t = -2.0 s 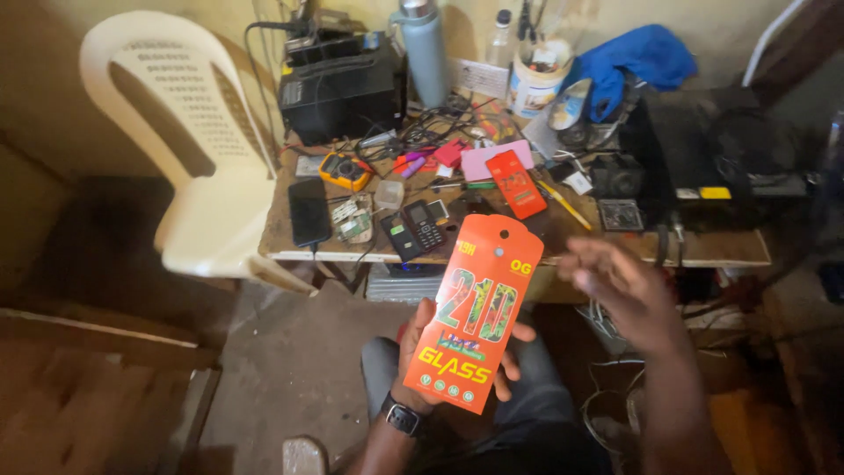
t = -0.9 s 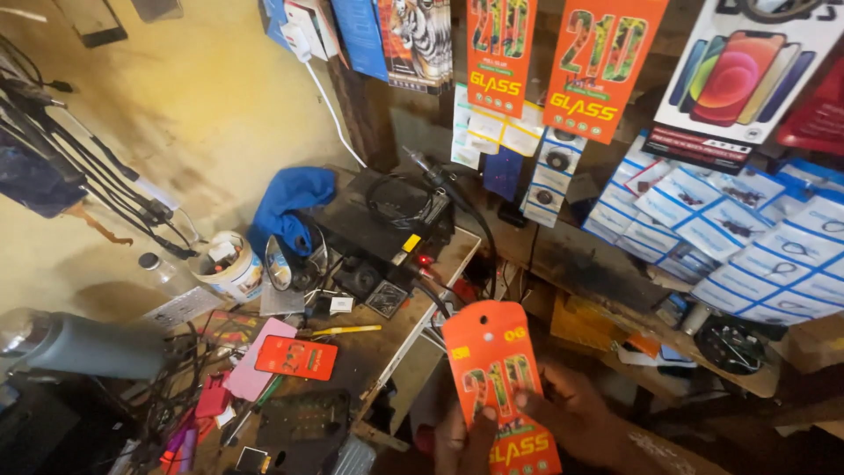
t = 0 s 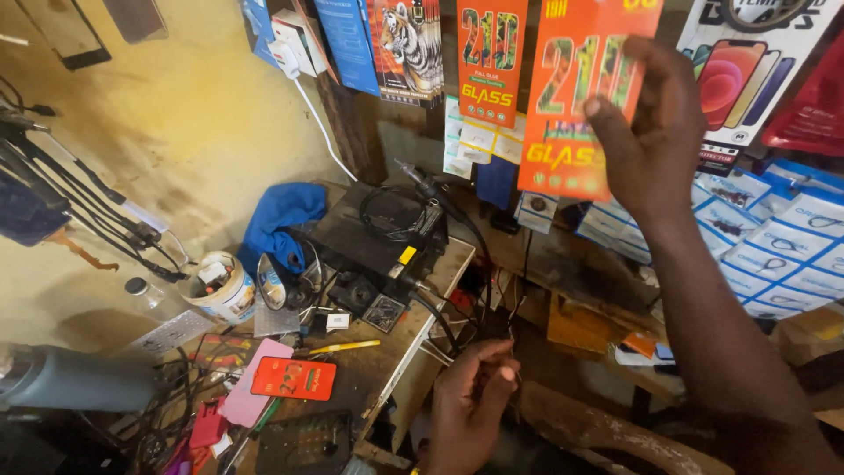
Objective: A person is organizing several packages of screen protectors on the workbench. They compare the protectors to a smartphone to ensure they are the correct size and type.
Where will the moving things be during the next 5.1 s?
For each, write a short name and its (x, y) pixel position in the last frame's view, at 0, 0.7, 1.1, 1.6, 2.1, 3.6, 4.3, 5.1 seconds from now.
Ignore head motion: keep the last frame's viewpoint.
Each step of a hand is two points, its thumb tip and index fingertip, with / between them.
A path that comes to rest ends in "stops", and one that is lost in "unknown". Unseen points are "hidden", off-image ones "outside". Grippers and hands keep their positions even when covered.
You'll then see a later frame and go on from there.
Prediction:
orange screen protector package with handwriting: (587, 82) (585, 64) (600, 78) (600, 78) (600, 78) (600, 78) (600, 78) hidden
orange screen protector package: (491, 44) (491, 44) (492, 48) (474, 57) (413, 253) outside stops
glass screen protector with red backing: hidden hidden hidden hidden hidden (452, 423) (446, 359) (433, 353)
left hand: (506, 364)/(511, 341) (493, 378)/(496, 360) (477, 392)/(477, 372) (489, 391)/(489, 371) (468, 391)/(406, 333) outside/(501, 452) outside/(502, 446) outside/(509, 462)
right hand: (594, 93)/(625, 49) (528, 142)/(538, 120) (502, 73)/(533, 30) (484, 82)/(497, 94) (475, 306)/(469, 301) (455, 359)/(459, 366) (458, 284)/(447, 280) (420, 283)/(423, 280)

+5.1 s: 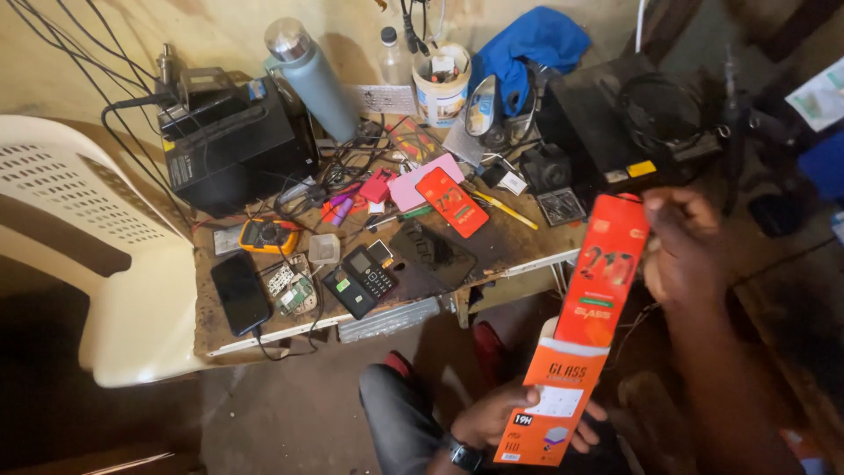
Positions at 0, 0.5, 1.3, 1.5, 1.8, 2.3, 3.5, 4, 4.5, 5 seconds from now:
orange screen protector package: (553, 396) (444, 347) (409, 308) (409, 306) (408, 304) (407, 294) (364, 271) (382, 257) (377, 255) (372, 250)
glass screen protector with red backing: (601, 273) (497, 236) (444, 248) (440, 250) (434, 251) (435, 249) (436, 250) (436, 248) (434, 248) (429, 247)
left hand: (536, 397)/(597, 408) (435, 357)/(471, 334) (403, 311)/(423, 285) (402, 308)/(419, 283) (401, 306)/(419, 281) (399, 298)/(417, 274) (357, 271)/(384, 258) (373, 243)/(398, 245) (374, 245)/(396, 246) (340, 241)/(339, 240)
right hand: (652, 201)/(656, 201) (480, 180)/(480, 178) (426, 224)/(422, 212) (427, 227)/(423, 218) (419, 229)/(422, 226) (440, 238)/(440, 234) (479, 260)/(467, 247) (481, 262)/(468, 253) (478, 263)/(467, 247) (439, 282)/(444, 232)

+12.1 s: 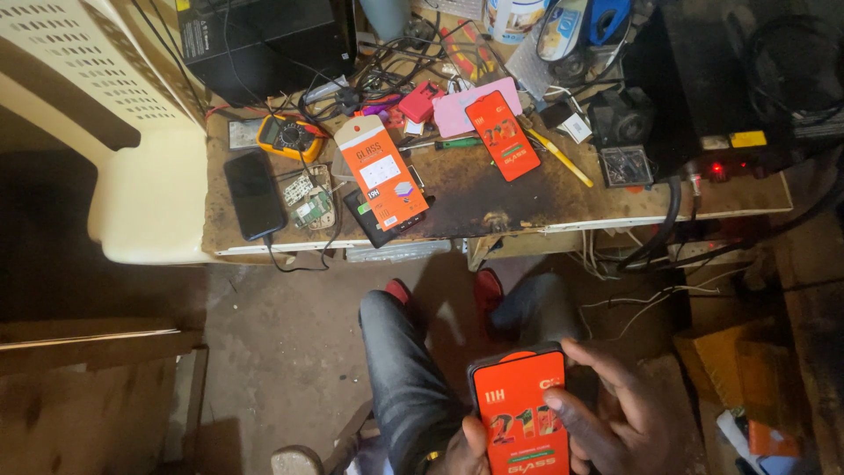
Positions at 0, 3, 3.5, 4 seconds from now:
glass screen protector with red backing: (524, 422) (589, 393) (590, 394) (564, 390)
right hand: (553, 398)/(562, 346) (633, 382)/(626, 388) (634, 385)/(629, 379) (605, 376)/(612, 373)

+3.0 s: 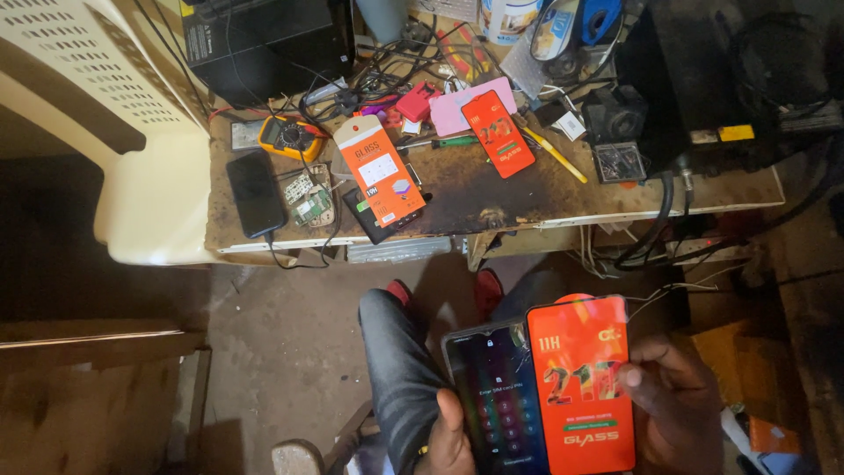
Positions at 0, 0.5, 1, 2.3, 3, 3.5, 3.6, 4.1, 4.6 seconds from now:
orange screen protector package: (378, 170) (378, 170) (378, 170) (378, 170) (378, 170) (379, 167) (378, 170) (377, 167) (381, 325)
glass screen protector with red backing: (582, 384) (584, 387) (560, 384) (497, 142) stops
black smartphone with cracked screen: hidden hidden (491, 398) (466, 211) (464, 178) (470, 173) (468, 175) (463, 182) (463, 182)
right hand: (623, 371)/(617, 377) (626, 376)/(622, 370) (599, 369)/(606, 366) (505, 124)/(503, 117) (505, 125)/(509, 110) (404, 168)/(407, 149) (400, 175)/(399, 151) (394, 166)/(396, 150) (419, 289)/(410, 269)

